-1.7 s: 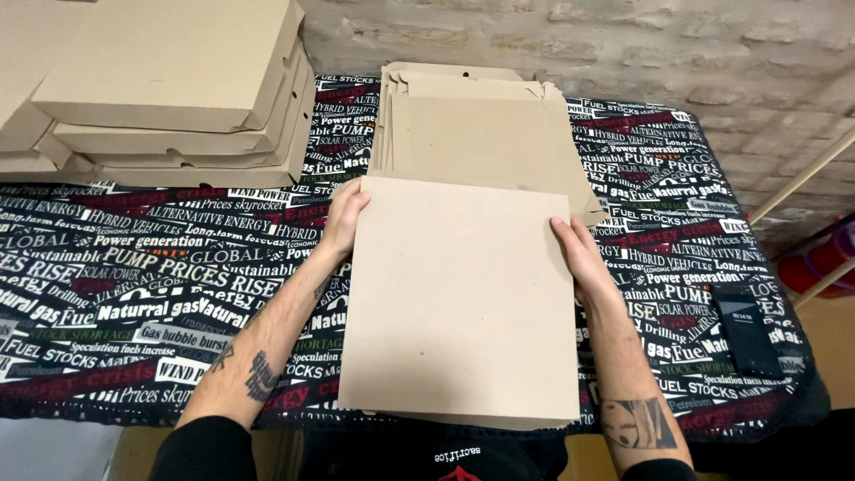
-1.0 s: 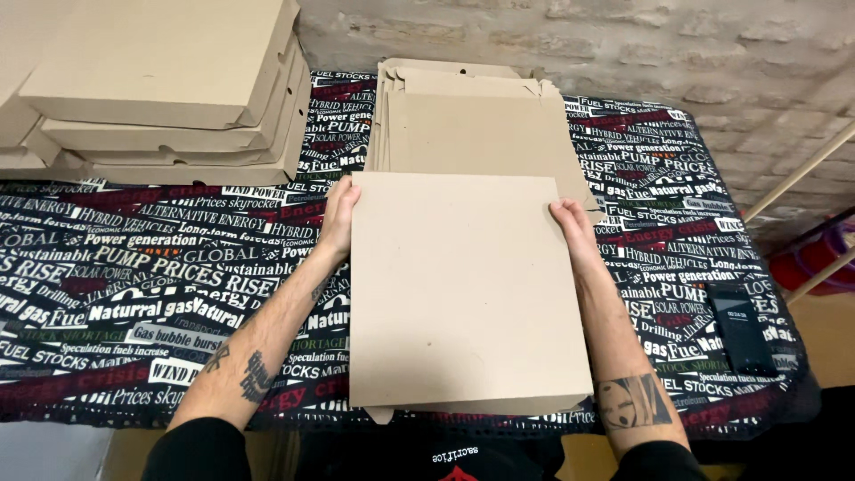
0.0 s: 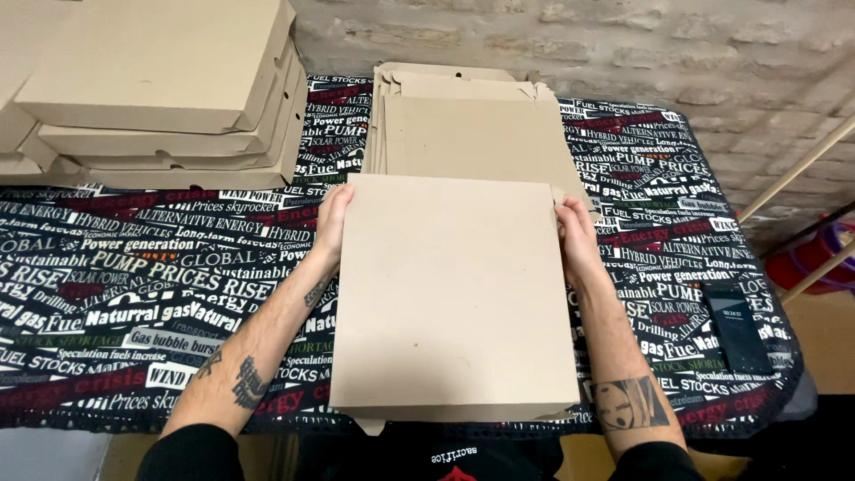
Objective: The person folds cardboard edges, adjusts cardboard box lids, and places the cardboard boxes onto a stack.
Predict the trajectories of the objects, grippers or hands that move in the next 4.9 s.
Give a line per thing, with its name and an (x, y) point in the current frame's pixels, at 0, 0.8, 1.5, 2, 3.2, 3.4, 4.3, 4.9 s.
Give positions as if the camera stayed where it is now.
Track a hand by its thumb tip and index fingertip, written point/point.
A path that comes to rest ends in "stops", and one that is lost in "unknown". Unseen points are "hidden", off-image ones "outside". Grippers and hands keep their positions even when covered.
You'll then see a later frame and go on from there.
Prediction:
brown cardboard pizza box: (452, 291) (472, 288) (474, 293) (470, 297) (471, 316) (473, 316) (481, 308) (472, 299)
left hand: (347, 188)/(361, 193) (385, 279)/(363, 237) (394, 390)/(374, 358) (396, 409)/(372, 378) (396, 430)/(372, 417) (409, 439)/(376, 423) (377, 405)/(371, 413) (398, 409)/(388, 387)
right hand: (560, 208)/(558, 203) (557, 213)/(562, 194) (558, 249)/(568, 217) (497, 411)/(502, 377) (477, 451)/(476, 389) (477, 439)/(477, 388) (487, 427)/(497, 378) (455, 419)/(472, 378)

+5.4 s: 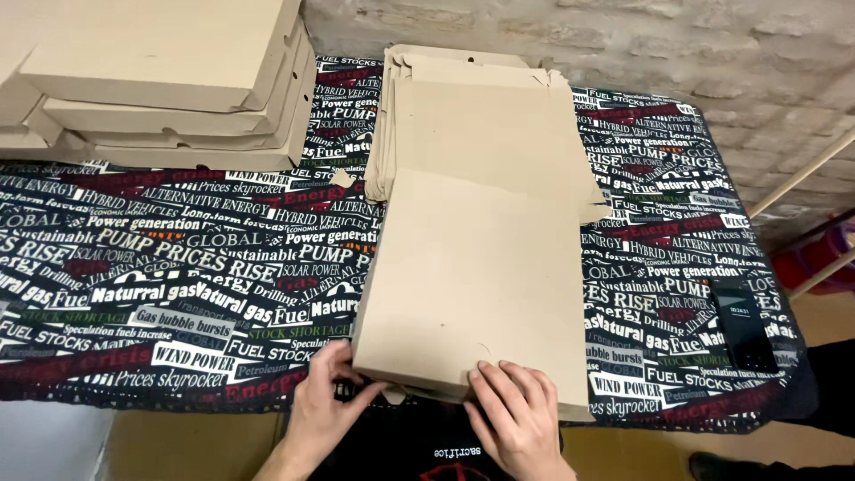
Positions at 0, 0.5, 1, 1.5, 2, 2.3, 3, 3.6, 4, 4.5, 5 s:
brown cardboard pizza box: (478, 285) (488, 287) (493, 287) (496, 297) (494, 306) (492, 294) (504, 292) (503, 260) (473, 197) (444, 128) (434, 131)
left hand: (381, 389)/(346, 343) (376, 379)/(369, 334) (376, 379)/(371, 336) (369, 376)/(372, 330) (391, 393)/(368, 321) (377, 368)/(355, 315) (390, 354)/(365, 300) (396, 323)/(404, 297) (364, 255)/(367, 233) (354, 172)/(366, 160) (338, 147)/(330, 142)
right hand: (467, 401)/(474, 375) (588, 374)/(579, 365) (599, 369)/(584, 365) (579, 395)/(574, 377) (592, 391)/(581, 378) (597, 377)/(581, 377) (622, 359)/(595, 355) (637, 347)/(595, 345) (587, 246)/(561, 258) (544, 174)/(528, 185) (543, 172)/(548, 162)

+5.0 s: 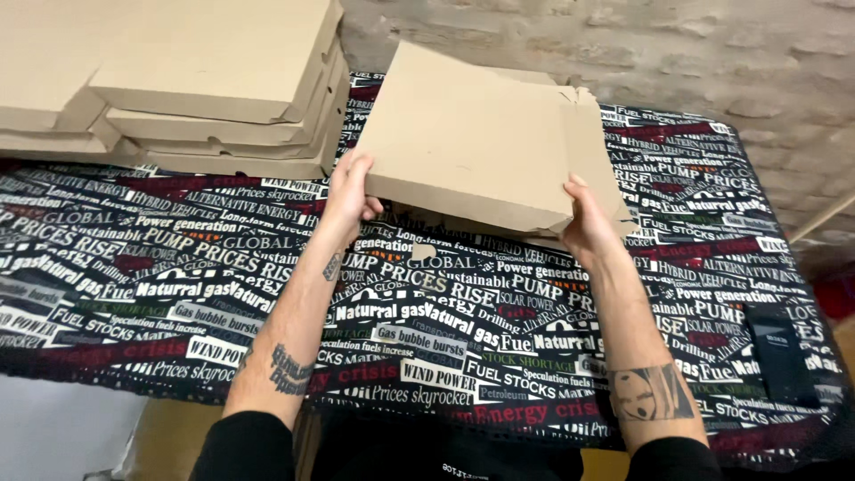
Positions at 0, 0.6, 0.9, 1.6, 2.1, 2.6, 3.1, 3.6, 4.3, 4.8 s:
brown cardboard pizza box: (465, 140) (26, 56) outside (103, 39) stops
flat cardboard pizza box blank: (585, 154) (585, 154) (585, 154) (585, 154) (513, 156) (515, 160) (508, 165) (509, 164) (508, 164) (500, 171)
left hand: (370, 154)/(362, 149) outside outside unknown
right hand: (571, 184)/(576, 174) (558, 272)/(542, 254) (570, 273)/(556, 260) (559, 263)/(560, 245) (515, 231)/(512, 225) (520, 217)/(520, 218) (504, 231)/(504, 231) (508, 238)/(497, 228) (514, 239)/(497, 228) (535, 231)/(530, 236)

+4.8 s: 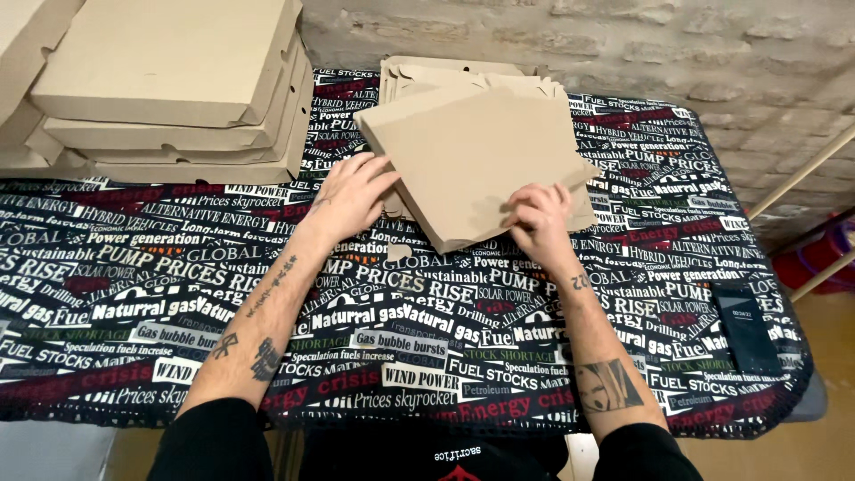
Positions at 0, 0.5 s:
left hand: (378, 203)/(397, 177) (388, 222)/(385, 217)
right hand: (512, 221)/(507, 226) (547, 191)/(559, 167)

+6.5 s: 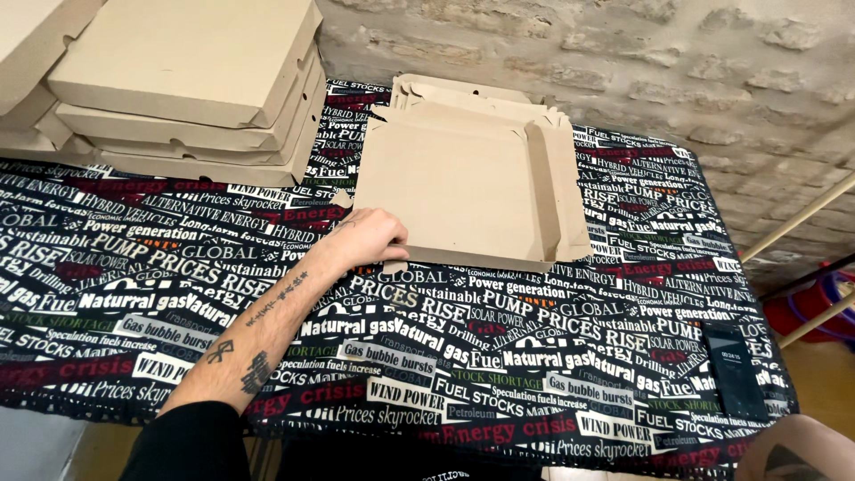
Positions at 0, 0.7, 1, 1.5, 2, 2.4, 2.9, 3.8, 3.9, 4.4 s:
flat cardboard pizza box blank: (454, 186) (456, 185) (458, 185) (431, 287) (423, 342) (429, 344) (423, 344) (436, 339) stops
left hand: (408, 258)/(400, 254) (406, 260)/(400, 255) (407, 262)/(404, 256) (386, 416)/(373, 402) (457, 231)/(459, 210) (474, 228)/(479, 222) (485, 232)/(488, 229) (346, 232)/(348, 228) (347, 230)/(350, 229) (352, 235)/(360, 231)
right hand: outside/(792, 466) outside/(830, 346) (836, 345)/(781, 308) (544, 238)/(551, 229) (512, 238)/(510, 229) (527, 229)/(517, 227) (506, 249)/(498, 229) (534, 247)/(520, 239) (528, 249)/(515, 240) (524, 243)/(528, 224)

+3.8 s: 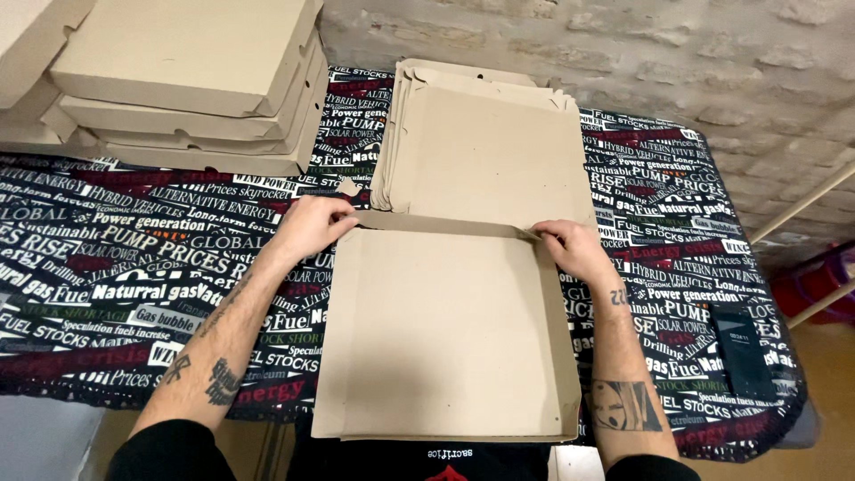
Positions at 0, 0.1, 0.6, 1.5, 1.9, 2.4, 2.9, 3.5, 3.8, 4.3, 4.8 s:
flat cardboard pizza box blank: (448, 327) (446, 329) (452, 326) (457, 344) (454, 346) (450, 346) stops
left hand: (355, 222)/(357, 218) (356, 220)/(359, 218) (362, 224)/(369, 220) (377, 252)/(384, 226) (378, 247)/(385, 225) (378, 245)/(384, 222) (376, 244)/(382, 224) (368, 244)/(379, 223) stops
right hand: (545, 234)/(531, 225) (539, 236)/(526, 227) (535, 229)/(538, 210) (399, 218)/(399, 214) (400, 224)/(396, 224) (400, 233)/(377, 222) (401, 231)/(378, 219) (525, 200)/(512, 185) (566, 269)/(562, 254) (563, 258)/(557, 251) (563, 259)/(559, 255)

